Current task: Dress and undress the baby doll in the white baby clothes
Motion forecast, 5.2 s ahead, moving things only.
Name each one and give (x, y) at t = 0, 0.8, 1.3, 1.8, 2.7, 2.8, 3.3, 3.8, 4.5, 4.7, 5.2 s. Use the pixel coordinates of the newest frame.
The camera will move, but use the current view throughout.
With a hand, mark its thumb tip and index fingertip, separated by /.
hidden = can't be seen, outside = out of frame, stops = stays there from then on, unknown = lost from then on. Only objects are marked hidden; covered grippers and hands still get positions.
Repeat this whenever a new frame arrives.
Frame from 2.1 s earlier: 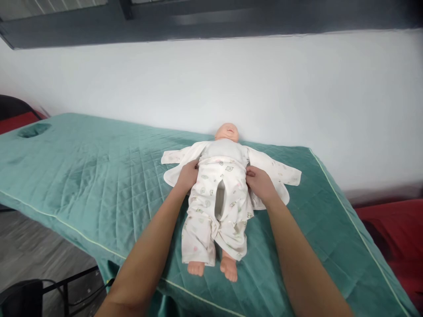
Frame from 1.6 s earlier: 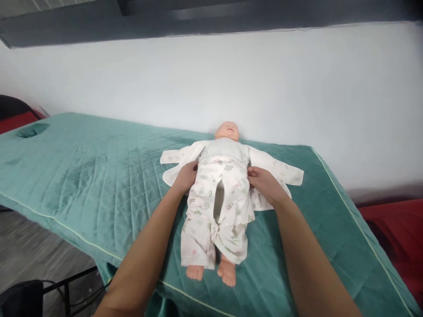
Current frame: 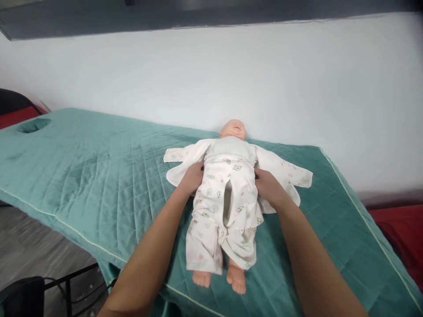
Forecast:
white patterned baby pants: (225, 210) (226, 207) (223, 207) (224, 204) (222, 209) (221, 210) (219, 211) (222, 200) (223, 203) stops
left hand: (212, 174)/(213, 172) (213, 175)/(221, 172) (220, 173)/(221, 167) (216, 163)/(219, 165) (203, 157)/(206, 154) (206, 155)/(209, 153) (223, 166)/(215, 163) (225, 142)/(218, 148) (204, 159)/(202, 161) (202, 160)/(203, 162) (206, 163)/(207, 161)
right hand: (248, 181)/(241, 178) (247, 184)/(241, 177) (246, 181)/(240, 173) (245, 179)/(241, 172) (255, 167)/(255, 165) (254, 164)/(254, 163) (233, 167)/(239, 167) (236, 146)/(242, 152) (248, 163)/(250, 167) (251, 168)/(251, 168) (247, 171)/(246, 168)

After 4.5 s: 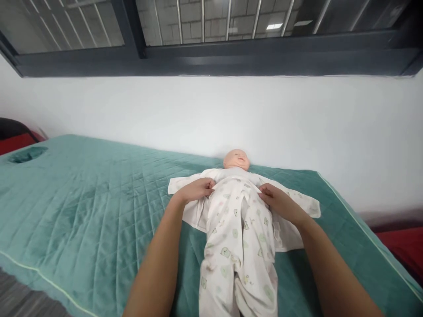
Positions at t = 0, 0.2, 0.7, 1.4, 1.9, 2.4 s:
left hand: (215, 192)/(213, 193) (212, 191)/(212, 193) (215, 193)/(215, 190) (210, 187)/(211, 190) (215, 193)/(219, 192) (221, 195)/(224, 192)
right hand: (258, 194)/(261, 197) (262, 198)/(261, 198) (258, 201)/(256, 198) (261, 199)/(257, 197) (257, 203)/(251, 194) (256, 201)/(250, 194)

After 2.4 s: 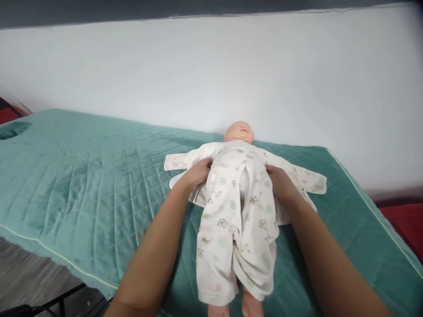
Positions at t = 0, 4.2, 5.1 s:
left hand: (220, 170)/(223, 167) (218, 171)/(220, 174) (235, 153)/(234, 153)
right hand: (257, 177)/(251, 171) (259, 177)/(254, 175) (259, 157)/(257, 155)

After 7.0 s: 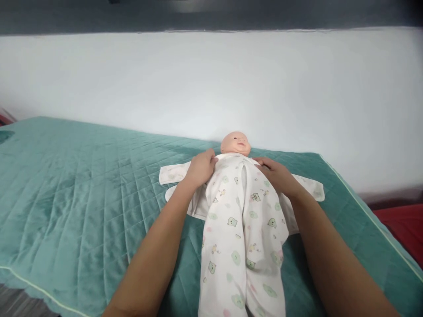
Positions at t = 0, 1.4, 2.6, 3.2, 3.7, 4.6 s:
white patterned baby pants: (243, 229) (243, 225) (244, 230) (244, 226) (256, 255) (242, 229)
left hand: (215, 160)/(215, 163) (224, 155)/(227, 154) (202, 253)/(211, 234) (239, 308)/(251, 289) outside (199, 305)/(204, 308)
right hand: (256, 167)/(258, 171) (250, 157)/(254, 161) (285, 257)/(284, 229) outside outside outside

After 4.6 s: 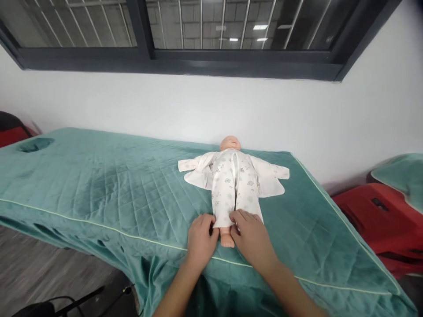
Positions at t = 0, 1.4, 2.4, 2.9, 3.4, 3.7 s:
white patterned baby pants: (235, 187) (236, 189) (239, 197) stops
left hand: (213, 226)/(216, 227) (242, 234)/(247, 232) (225, 247)/(230, 236) (220, 244)/(226, 238) (220, 195)/(224, 187) (225, 196)/(229, 191)
right hand: (238, 225)/(233, 226) (256, 240)/(256, 231) (262, 250)/(260, 233) (251, 240)/(245, 241) (256, 196)/(251, 194) (255, 195)/(249, 190)

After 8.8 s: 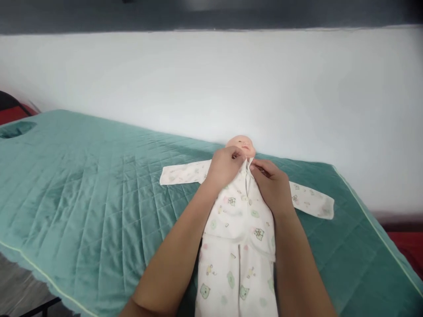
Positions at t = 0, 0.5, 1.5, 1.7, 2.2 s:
left hand: (242, 161)/(244, 163) (243, 163)/(244, 166) (236, 165)/(247, 165) (237, 166)/(246, 165) (239, 166)/(241, 174)

